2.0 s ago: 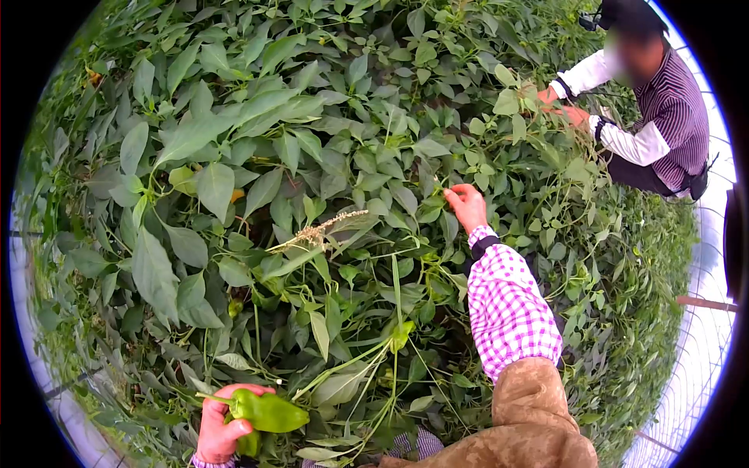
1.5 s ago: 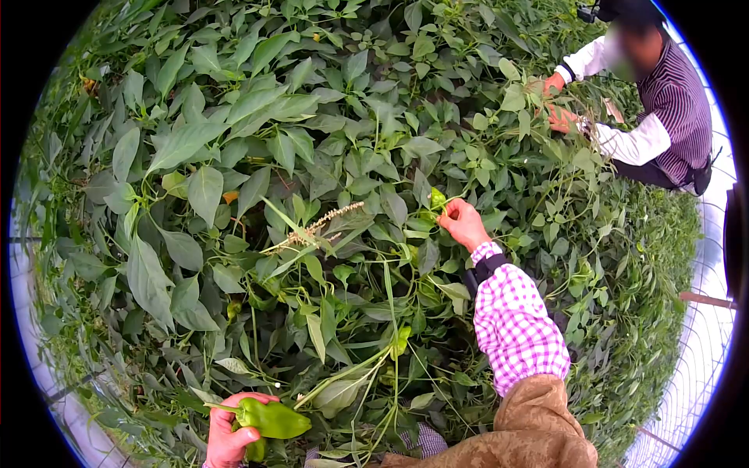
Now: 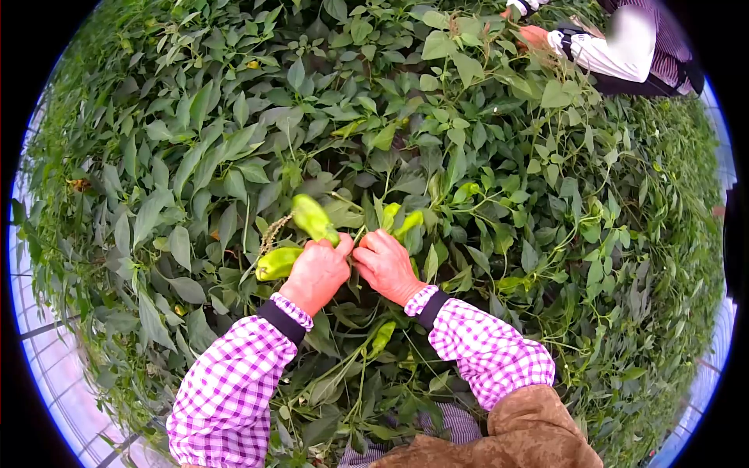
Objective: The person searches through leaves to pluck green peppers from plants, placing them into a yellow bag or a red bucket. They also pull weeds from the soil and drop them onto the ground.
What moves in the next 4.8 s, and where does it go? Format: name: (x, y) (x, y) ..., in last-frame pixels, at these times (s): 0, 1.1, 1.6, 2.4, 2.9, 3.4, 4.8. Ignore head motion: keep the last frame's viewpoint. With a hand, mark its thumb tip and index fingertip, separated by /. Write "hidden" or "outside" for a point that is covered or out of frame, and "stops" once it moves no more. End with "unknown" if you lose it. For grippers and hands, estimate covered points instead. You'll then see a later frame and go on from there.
bunch of green peppers: (298, 239) (195, 403) outside outside outside outside outside
left hand: (327, 266)/(327, 261) (169, 409)/(174, 379) outside outside outside outside outside
right hand: (358, 262)/(358, 254) (404, 196)/(405, 196) (397, 201)/(414, 188) outside outside outside outside

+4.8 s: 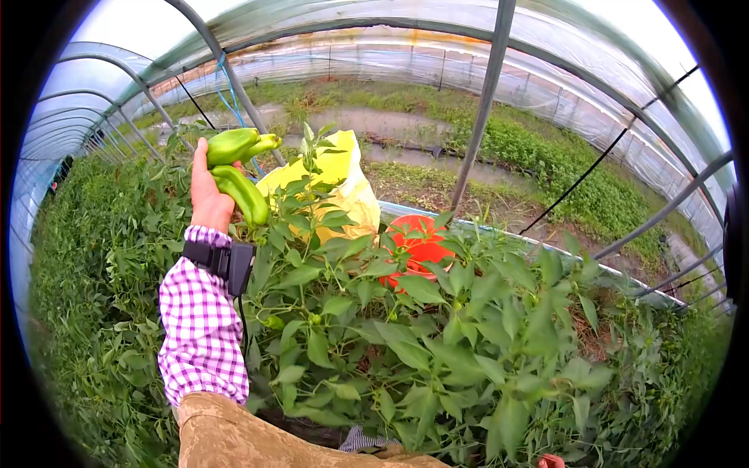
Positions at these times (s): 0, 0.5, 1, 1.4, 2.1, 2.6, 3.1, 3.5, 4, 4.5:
long grassy weed: hidden hidden hidden hidden hidden (444, 454) (444, 454) (421, 463) outside outside

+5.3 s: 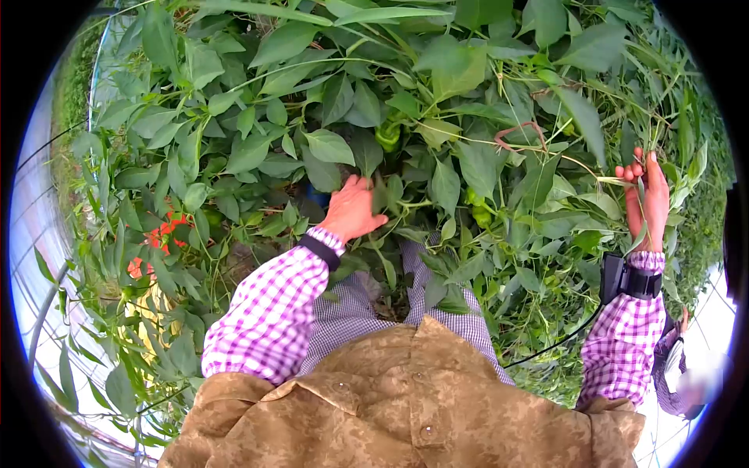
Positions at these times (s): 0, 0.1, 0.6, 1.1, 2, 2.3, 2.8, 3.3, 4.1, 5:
long grassy weed: (568, 156) (568, 160) (521, 163) (521, 163) (521, 163) (521, 163) (521, 163) (521, 163) hidden hidden
green pepper: hidden (399, 218) (399, 218) (399, 218) (402, 189) (402, 183) hidden hidden hidden (302, 221)
left hand: (382, 218)/(379, 194) (372, 231)/(375, 210) (373, 282)/(376, 263) (381, 284)/(388, 266) (430, 217)/(433, 203) (423, 213)/(421, 204) (419, 206)/(420, 198) (382, 174)/(381, 169) (389, 130)/(389, 121) (380, 184)/(384, 173)
right hand: (652, 152)/(634, 145) (650, 153)/(632, 146) (593, 195)/(594, 202) (423, 233)/(443, 223) (443, 222)/(448, 220) (438, 210)/(438, 209) (432, 203)/(435, 209) (425, 225)/(430, 220) (425, 112)/(434, 76) (403, 167)/(413, 158)

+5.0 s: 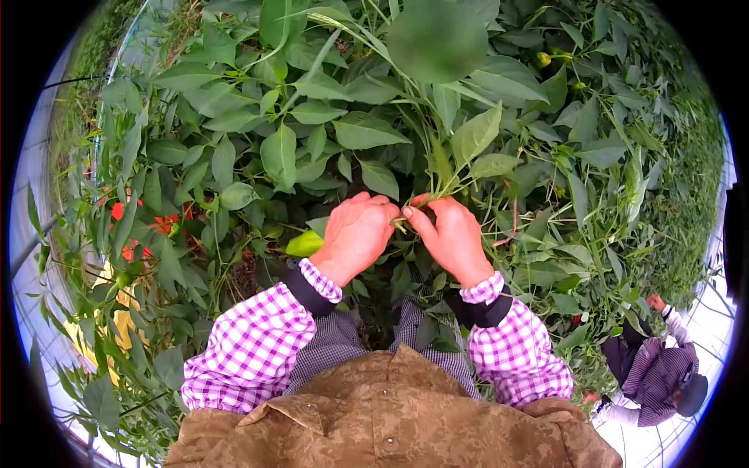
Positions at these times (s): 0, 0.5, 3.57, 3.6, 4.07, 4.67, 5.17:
left hand: (386, 223)/(392, 214) (399, 234)/(391, 228) (167, 420)/(147, 420) (190, 423)/(165, 419) (384, 196)/(386, 186) (320, 189)/(325, 187) (323, 212)/(325, 194)
right hand: (411, 213)/(419, 206) (420, 241)/(413, 229) (467, 148)/(465, 142) (467, 144)/(464, 138) (430, 136)/(429, 116) (378, 153)/(370, 157) (326, 195)/(332, 207)

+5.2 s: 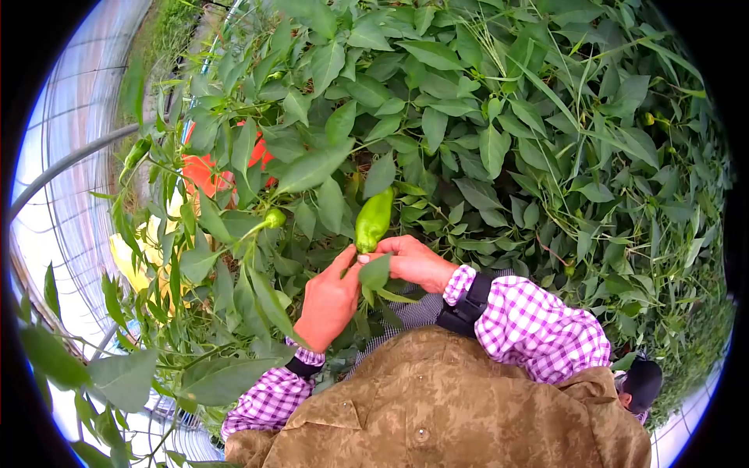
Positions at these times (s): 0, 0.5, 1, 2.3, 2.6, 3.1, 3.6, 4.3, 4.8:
long green pepper: (373, 220) (364, 212) (328, 290) hidden hidden (497, 203) (477, 113) (446, 158) (415, 202)
wrinkled green pepper: hidden hidden hidden hidden (498, 65) (498, 65) hidden hidden (549, 152)
leafy pepper branch: hidden hidden hidden (616, 111) (616, 111) (616, 111) (618, 106) (585, 82) (612, 206)
left hand: (356, 275)/(361, 254) (354, 258)/(365, 239) (339, 232)/(339, 244) (535, 133)/(543, 114) (519, 113)/(528, 103) (533, 200)/(535, 199) (519, 107)/(527, 85) (554, 153)/(563, 132) (483, 220)/(493, 208)
right hand: (362, 255)/(369, 269) (360, 263)/(362, 254) (463, 195)/(476, 167) (618, 236)/(634, 205) (610, 238)/(615, 225) (590, 260)/(596, 257) (593, 265)/(599, 261) (555, 143)/(571, 121) (584, 154)/(585, 136)

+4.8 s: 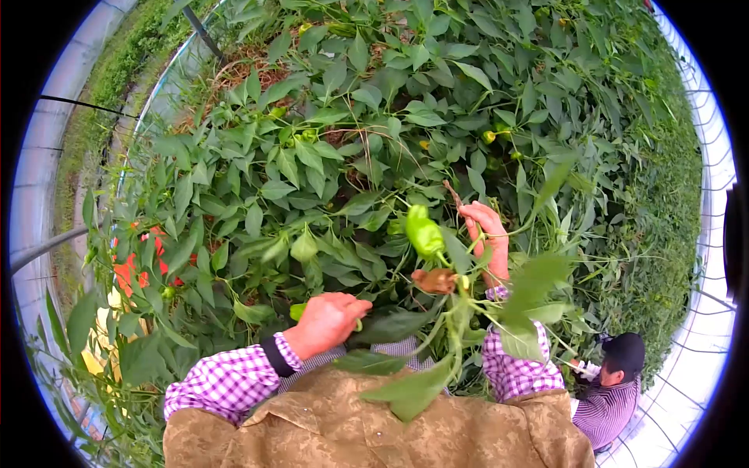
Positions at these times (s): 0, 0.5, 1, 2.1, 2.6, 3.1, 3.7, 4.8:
long green pepper: (301, 311) hidden hidden hidden hidden (135, 362) hidden hidden
wrinkled green pepper: (424, 232) (443, 261) hidden hidden hidden hidden hidden hidden
leafy pepper branch: (470, 304) (495, 316) (482, 285) hidden hidden hidden hidden (459, 115)
left hand: (362, 312)/(369, 301) (438, 281)/(457, 271) (437, 286)/(435, 284) unknown
right hand: (467, 219)/(464, 205) (475, 229)/(473, 217) (461, 240)/(458, 223) unknown

